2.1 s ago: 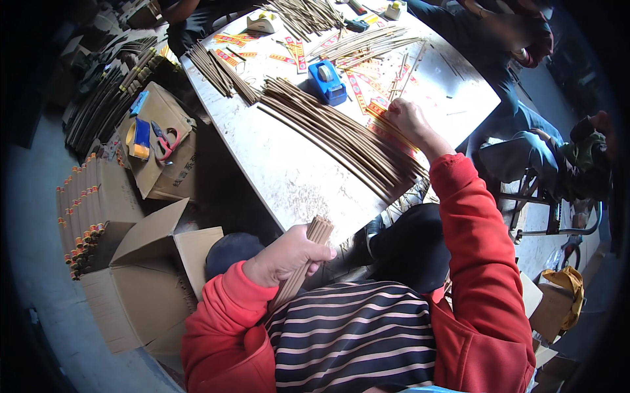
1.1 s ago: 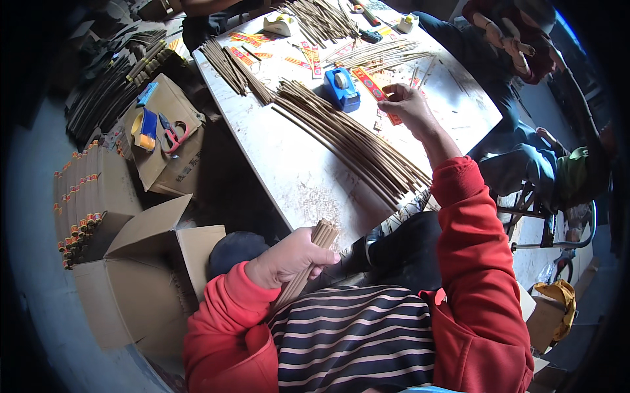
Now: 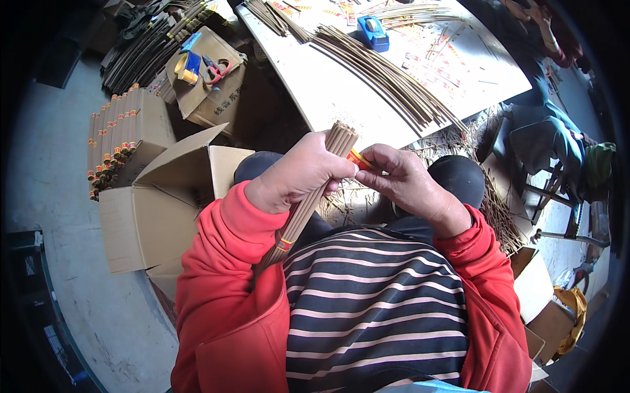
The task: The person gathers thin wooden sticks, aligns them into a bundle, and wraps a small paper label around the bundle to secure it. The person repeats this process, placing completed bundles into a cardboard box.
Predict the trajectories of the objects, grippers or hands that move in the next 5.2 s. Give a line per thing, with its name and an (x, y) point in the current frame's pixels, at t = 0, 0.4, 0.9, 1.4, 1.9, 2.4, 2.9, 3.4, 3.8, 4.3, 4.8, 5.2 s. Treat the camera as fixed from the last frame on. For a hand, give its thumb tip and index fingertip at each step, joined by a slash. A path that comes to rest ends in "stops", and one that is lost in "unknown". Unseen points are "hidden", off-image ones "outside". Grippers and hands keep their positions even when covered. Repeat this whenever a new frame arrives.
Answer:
bundle of thin wooden sticks: (309, 198) (320, 204) (325, 202) (330, 198) (329, 197) (352, 191) (359, 211) (357, 214) (371, 216) (369, 208) (356, 223) (359, 224)
red and yellow paper label: (360, 160) (355, 153) (357, 155) (363, 157) (361, 154) (380, 163) (395, 189) (393, 189) (394, 190) (395, 192) (396, 194) (395, 187)
left hand: (358, 168)/(354, 161) (366, 182)/(370, 167) (367, 172)/(370, 162) (350, 140)/(366, 167) (352, 139)/(367, 155) (370, 161)/(368, 140) (391, 179)/(388, 149) (395, 180)/(367, 146) (400, 194)/(401, 202) (400, 189)/(410, 194) (394, 183)/(408, 197) (395, 188)/(407, 203)
right hand: (360, 176)/(359, 166) (364, 160)/(369, 167) (366, 159)/(370, 168) (364, 163)/(379, 174) (363, 159)/(391, 147) (379, 174)/(384, 179) (396, 202)/(383, 183) (396, 210)/(387, 185) (404, 216)/(386, 188) (401, 210)/(388, 181) (401, 198)/(394, 182) (401, 202)/(394, 183)

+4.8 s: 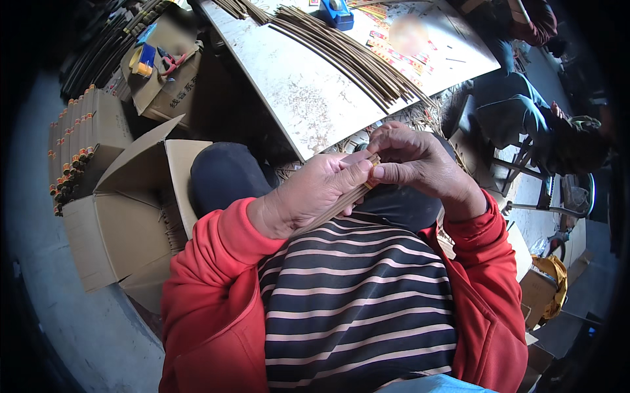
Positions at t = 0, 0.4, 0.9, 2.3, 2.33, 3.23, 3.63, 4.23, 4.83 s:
bundle of thin wooden sticks: (330, 206) (332, 206) (334, 203) (314, 188) (315, 188) (304, 185) (311, 180) (353, 112) (197, 40)
red and yellow paper label: (372, 172) (370, 164) (379, 178) (353, 144) (353, 143) (339, 146) (351, 138) (401, 39) (172, 20)
left hand: (368, 160)/(383, 174) (369, 166)/(382, 180) (352, 149)/(377, 175) (347, 141)/(350, 138) (347, 140)/(349, 134) (323, 127)/(351, 139) (346, 127)/(355, 137) (405, 7)/(410, 58) (136, 26)/(190, 14)
right hand: (377, 176)/(368, 159) (377, 180)/(368, 160) (386, 177)/(372, 164) (354, 155)/(362, 157) (350, 155)/(357, 160) (348, 158)/(343, 130) (350, 156)/(348, 120) (377, 72)/(402, 31) (352, 15)/(358, 16)

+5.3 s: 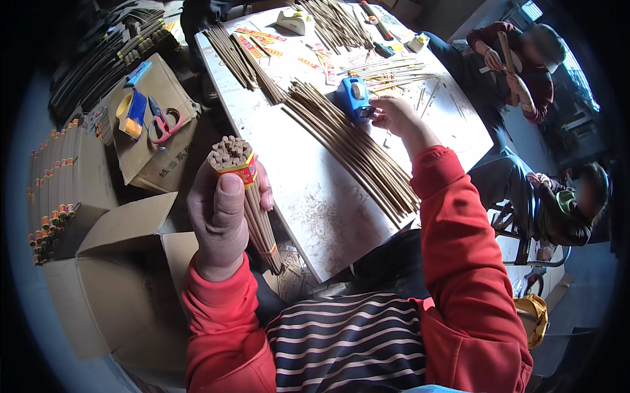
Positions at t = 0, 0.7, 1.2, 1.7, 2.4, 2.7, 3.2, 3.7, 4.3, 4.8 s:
bundle of thin wooden sticks: (252, 211) (264, 215) (269, 223) (276, 227) (281, 239) (284, 239) (283, 250) (285, 261) (263, 365) (460, 229)
red and yellow paper label: (239, 173) (250, 168) (260, 161) (287, 164) (294, 173) (295, 171) (296, 181) (295, 200) (32, 261) (261, 316)
small piece of clear tape: hidden (370, 115) (381, 111) (302, 162) (304, 170) (304, 169) hidden hidden hidden hidden
left hand: (223, 180)/(251, 155) (243, 169)/(266, 157) (262, 162)/(278, 157) (306, 176)/(296, 159) (318, 185)/(313, 171) (318, 184)/(315, 172) (288, 197)/(317, 183) (249, 187)/(317, 189) unknown
right hand: (368, 101)/(367, 101) (369, 114)/(371, 117) (380, 114)/(382, 118) (309, 181)/(313, 173) (314, 180)/(324, 161) (311, 179)/(326, 161) (309, 192)/(320, 153) (314, 196)/(312, 179) outside/(340, 373) (486, 277)/(467, 225)

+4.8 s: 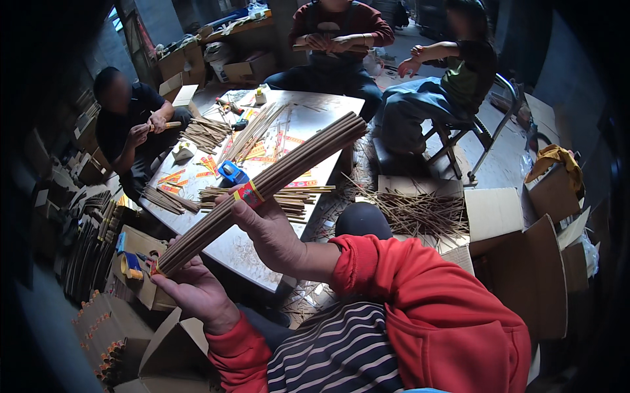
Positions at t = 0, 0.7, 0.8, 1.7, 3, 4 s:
bundle of thin wooden sticks: (251, 194) (215, 201) (220, 201) (210, 213) (222, 256) (231, 254)
red and yellow paper label: (157, 267) (259, 246) hidden hidden (316, 288) hidden
left hand: (152, 280)/(162, 246) (219, 262)/(216, 255) (213, 257)/(210, 251) (182, 234)/(180, 227) (171, 215)/(160, 208) (223, 229)/(192, 222)
right hand: (235, 203)/(229, 192) (218, 225)/(223, 210) (221, 225)/(223, 210) (218, 234)/(213, 217) (240, 278)/(245, 267) (228, 267)/(224, 247)

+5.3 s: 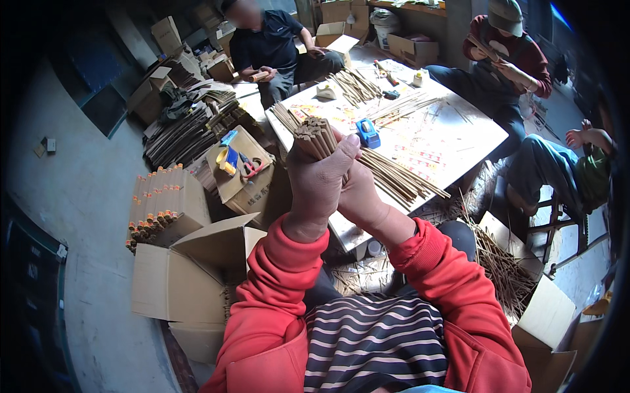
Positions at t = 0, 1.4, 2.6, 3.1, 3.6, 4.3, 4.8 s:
bundle of thin wooden sticks: (335, 162) (342, 189) (342, 253) (341, 251) stops
left hand: (352, 141)/(341, 137) (370, 172)/(353, 168) (365, 251)/(360, 251) unknown
right hand: (312, 184)/(322, 152) (313, 218)/(316, 175) (414, 167)/(418, 160) (417, 159)/(420, 158) (418, 153)/(425, 149) (414, 159)/(419, 159) (426, 160)/(431, 150)

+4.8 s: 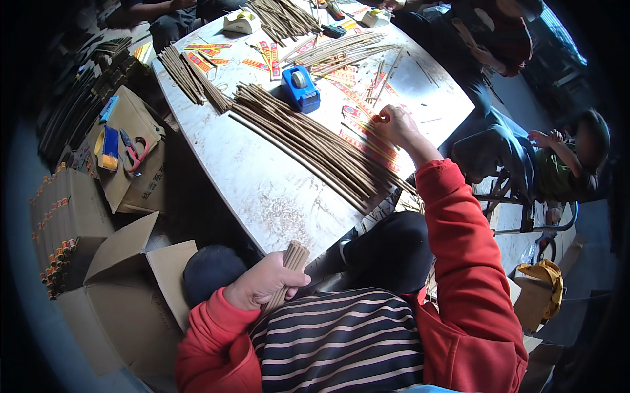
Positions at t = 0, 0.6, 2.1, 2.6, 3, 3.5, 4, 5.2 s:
bundle of thin wooden sticks: (282, 279) (279, 276) (279, 277) (284, 285) (271, 318) (280, 345) (280, 336) (288, 309)
red and yellow paper label: hidden hidden (391, 93) (409, 95) (366, 169) (346, 302) (336, 306) (406, 192)
red and yellow paper label: (368, 112) (360, 111) (382, 123) (382, 123) (382, 123) hidden hidden hidden
left hand: (310, 278)/(302, 277) (305, 278)/(301, 274) (302, 277)/(296, 274) (308, 285)/(304, 282) (303, 310)/(293, 304) (320, 329)/(308, 309) (322, 317)/(313, 300) (321, 298)/(312, 287)
right hand: (378, 127)/(384, 113) (356, 119)/(358, 106) (394, 107)/(399, 108) (401, 97)/(400, 103) (381, 187)/(385, 196) (353, 309)/(362, 309) (334, 310)/(328, 303) (402, 171)/(398, 161)

